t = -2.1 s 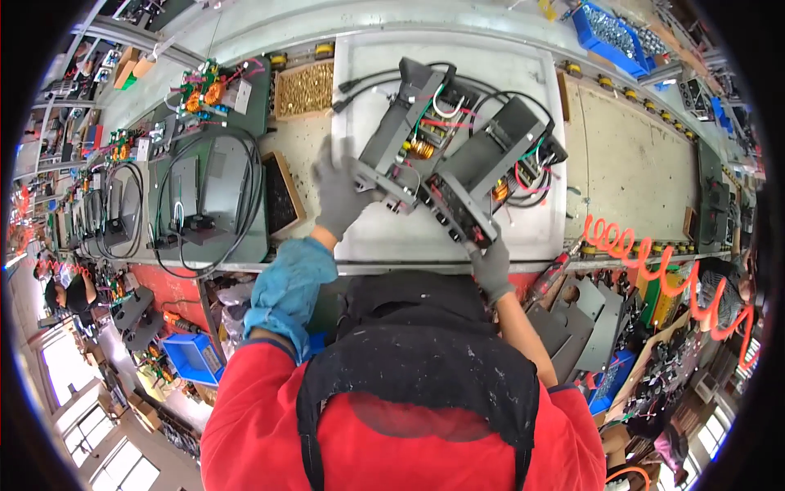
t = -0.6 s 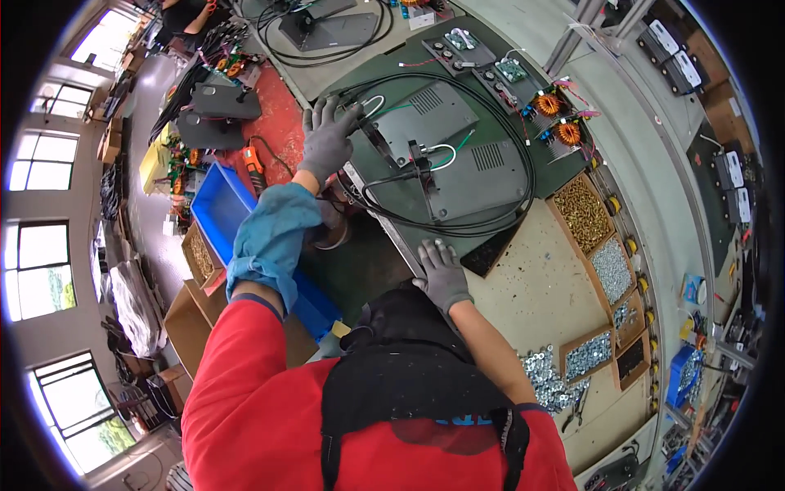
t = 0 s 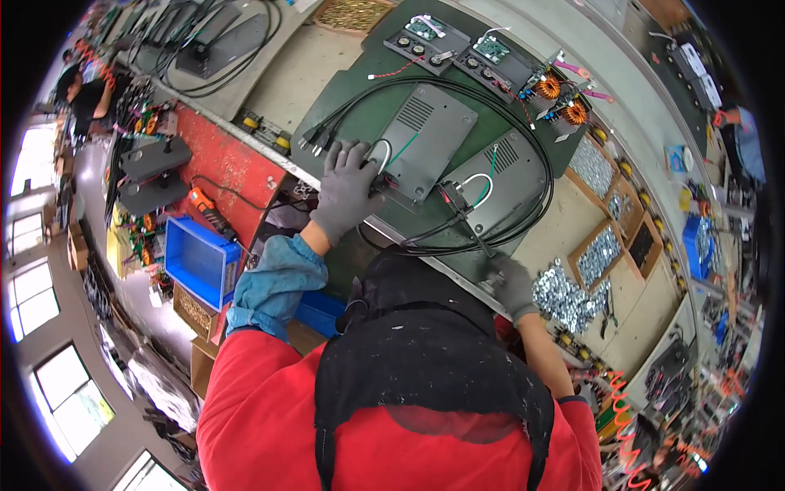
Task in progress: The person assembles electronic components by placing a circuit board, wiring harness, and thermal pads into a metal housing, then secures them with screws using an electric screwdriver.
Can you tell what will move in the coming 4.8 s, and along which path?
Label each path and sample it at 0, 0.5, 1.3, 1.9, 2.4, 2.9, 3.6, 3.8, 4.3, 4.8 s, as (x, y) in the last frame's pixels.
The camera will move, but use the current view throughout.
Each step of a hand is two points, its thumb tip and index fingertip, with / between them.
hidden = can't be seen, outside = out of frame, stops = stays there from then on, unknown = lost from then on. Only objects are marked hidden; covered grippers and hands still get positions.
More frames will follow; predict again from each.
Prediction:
dark green pallet tray: (442, 147) (515, 187) (502, 179) stops
gray metal plate with round hole: hidden hidden hidden hidden hidden hidden (187, 414) (149, 415) (113, 334) (123, 290)
gray metal plate with round hole: hidden hidden hidden hidden hidden hidden (217, 372) (194, 358) (214, 271) (231, 266)
left hand: (380, 194)/(376, 170) (464, 243)/(463, 220) (467, 256)/(468, 219) (220, 345)/(218, 345) (297, 352)/(299, 356) (310, 339)/(311, 338) (229, 392)/(221, 389) (198, 391)/(190, 390) (107, 337)/(111, 330) (126, 234)/(134, 241)
right hand: (493, 274)/(498, 260) (536, 286)/(539, 258) (570, 268)/(564, 235) (242, 297)/(230, 289) (200, 295)/(200, 295) (198, 300)/(200, 296) (179, 336)/(179, 333) (172, 352)/(182, 346) (206, 263)/(206, 255) (236, 287)/(242, 288)

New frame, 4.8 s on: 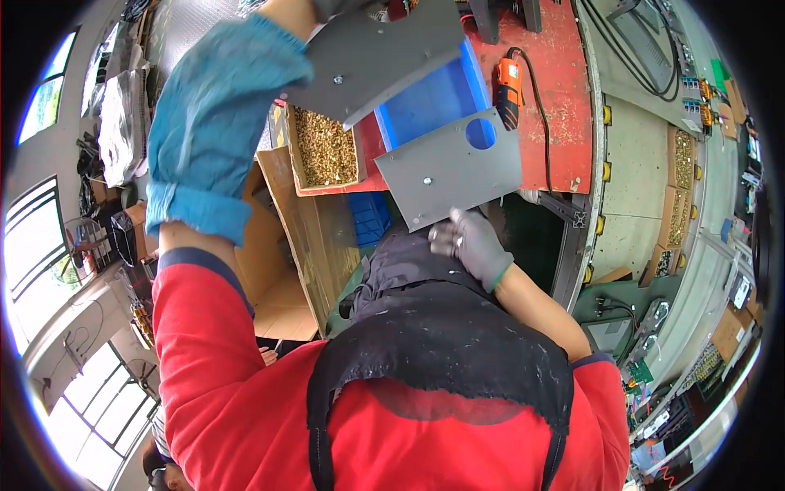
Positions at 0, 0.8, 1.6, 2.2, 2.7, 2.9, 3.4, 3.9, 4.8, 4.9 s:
gray metal plate with round hole: (374, 59) (446, 84) (433, 93) stops
yellow insulating sheet: hidden hidden hidden outside (410, 33) (435, 96) (428, 100) stops
left hand: outside/(419, 1) (402, 131)/(371, 98) (414, 146)/(373, 127) outside (404, 93)/(415, 68) (414, 124)/(402, 93) (407, 126)/(394, 98) (406, 123)/(393, 93) (406, 126)/(393, 97) (410, 129)/(397, 97)
right hand: (453, 213)/(446, 211) (508, 87)/(515, 81) (500, 105)/(501, 101) (492, 48)/(495, 33) (465, 41)/(458, 31) (479, 100)/(472, 89) (468, 100)/(474, 83) (464, 104)/(470, 86) (386, 4)/outside outside

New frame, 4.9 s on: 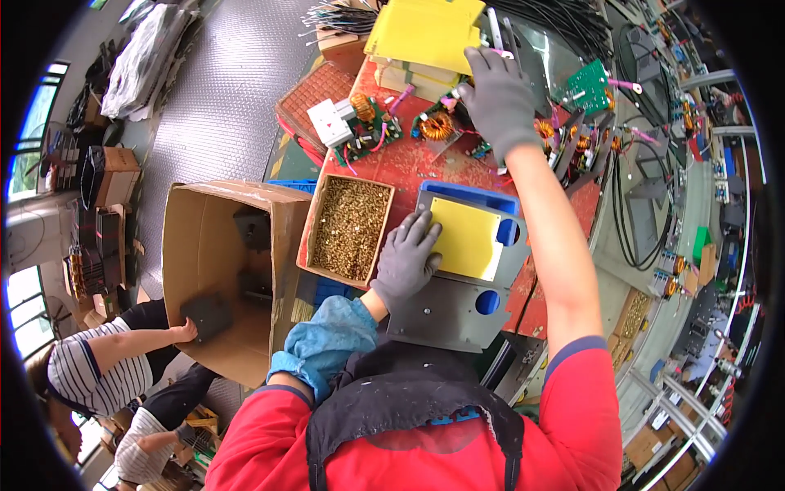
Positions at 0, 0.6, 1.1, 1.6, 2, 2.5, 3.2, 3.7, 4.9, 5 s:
yellow insulating sheet: (427, 33) (441, 244) (441, 307) stops
green circuit board with heatsink and coil: hidden hidden hidden hidden hidden (544, 476) (544, 476) (544, 476) (528, 352) (494, 372)
green circuit board with heatsink and coil: hidden hidden hidden hidden hidden hidden (530, 487) (521, 484) (471, 417) (444, 417)
left hand: (435, 258)/(438, 226) (413, 233)/(418, 217) (420, 301)/(400, 299) (417, 298)/(397, 297) (419, 297)/(399, 294) (389, 275)/(367, 275) (528, 355)/(516, 353) (541, 400)/(536, 391) (462, 415)/(459, 396) (461, 412)/(455, 394)
right hand: (469, 87)/(473, 56) (493, 286)/(505, 257) (470, 311)/(476, 300) (468, 312)/(479, 300) (467, 311)/(479, 300) (527, 354)/(547, 347) (538, 486)/outside (539, 473)/(535, 476) (547, 412)/(547, 410) (531, 419)/(531, 419)

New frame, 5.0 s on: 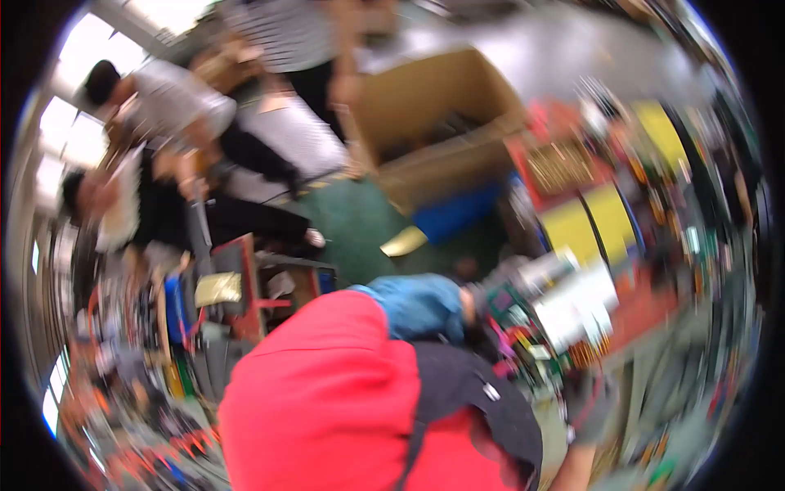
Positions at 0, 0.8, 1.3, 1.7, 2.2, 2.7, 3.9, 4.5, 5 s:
green circuit board with heatsink and coil: (570, 317) (573, 258) (637, 234) (614, 227) (614, 227) (615, 224) (619, 217) stops
green circuit board with heatsink and coil: (518, 307) (549, 235) (504, 183) (457, 173) (476, 175) (481, 181) (576, 256) (577, 248) (577, 246)
left hand: (544, 306)/(555, 286) (571, 218)/(587, 253) (506, 153)/(519, 159) (458, 139)/(472, 136) (484, 143)/(489, 142) (484, 147)/(491, 146) (613, 170)/(615, 210) (629, 189)/(624, 208) (534, 234)/(545, 224)
right hand: (567, 385)/(575, 377) (580, 275)/(613, 265) (651, 237)/(664, 229) (628, 225)/(640, 215) (628, 227)/(640, 218) (627, 228)/(639, 214) (583, 270)/(600, 255) (584, 255)/(602, 245) (584, 258)/(599, 244)

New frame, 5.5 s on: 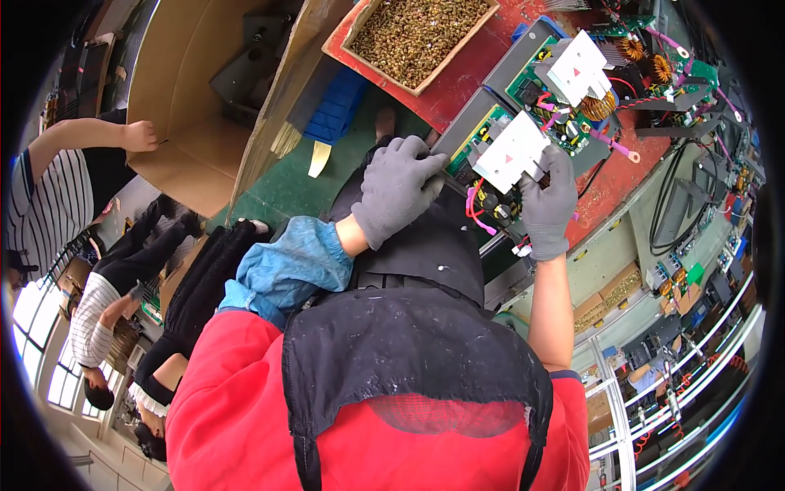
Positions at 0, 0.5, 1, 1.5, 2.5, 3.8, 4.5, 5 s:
orange and black electric screwdriver: hidden hidden (607, 160) (607, 160) (688, 298) (674, 351) stops
left hand: (438, 181)/(446, 161) (437, 184)/(445, 163) (428, 176)/(440, 156) (410, 153)/(423, 136) (374, 14)/(392, 23) (561, 134)/(550, 174) (571, 143)/(555, 178) (572, 142)/(556, 177)
right hand: (523, 169)/(545, 144) (524, 173)/(548, 143) (519, 230)/(526, 224) (572, 179)/(582, 172) (702, 360)/(723, 299) (652, 435)/(685, 360) stops

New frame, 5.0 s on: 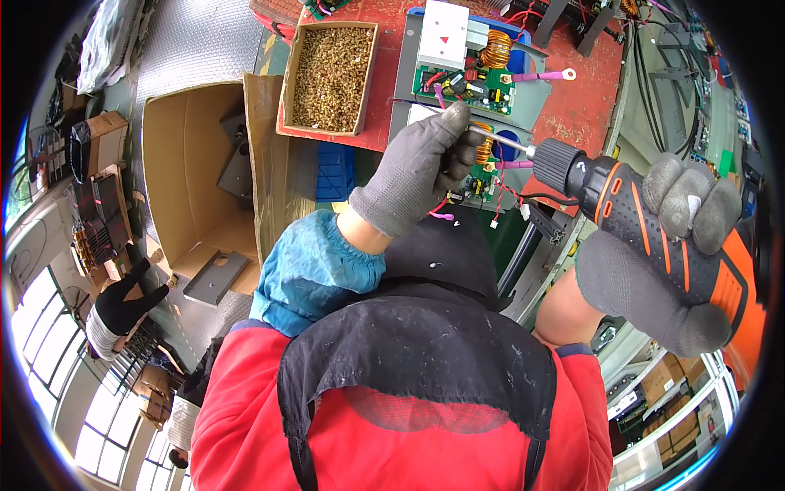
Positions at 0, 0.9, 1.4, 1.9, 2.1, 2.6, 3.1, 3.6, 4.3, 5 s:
orange and black electric screwdriver: (656, 233) (612, 149) (561, 130) (545, 122) (563, 119) (595, 124) (596, 117) (571, 93) (579, 103) (612, 142)
left hand: (457, 101)/(469, 139) (396, 127)/(390, 140) (429, 143)/(407, 147) (432, 145)/(408, 150) (432, 144)/(410, 142) (458, 146)/(451, 141) (459, 147)/(452, 139) (458, 145)/(457, 134) (456, 154)/(453, 137) (376, 125)/(392, 109)
right hand: (694, 371)/(700, 245) (610, 162)/(643, 111) (547, 194)/(609, 124) (536, 163)/(594, 109) (555, 152)/(600, 100) (582, 187)/(603, 120) (578, 174)/(626, 117) (545, 178)/(605, 111) (555, 184)/(612, 118) (644, 170)/(647, 106)

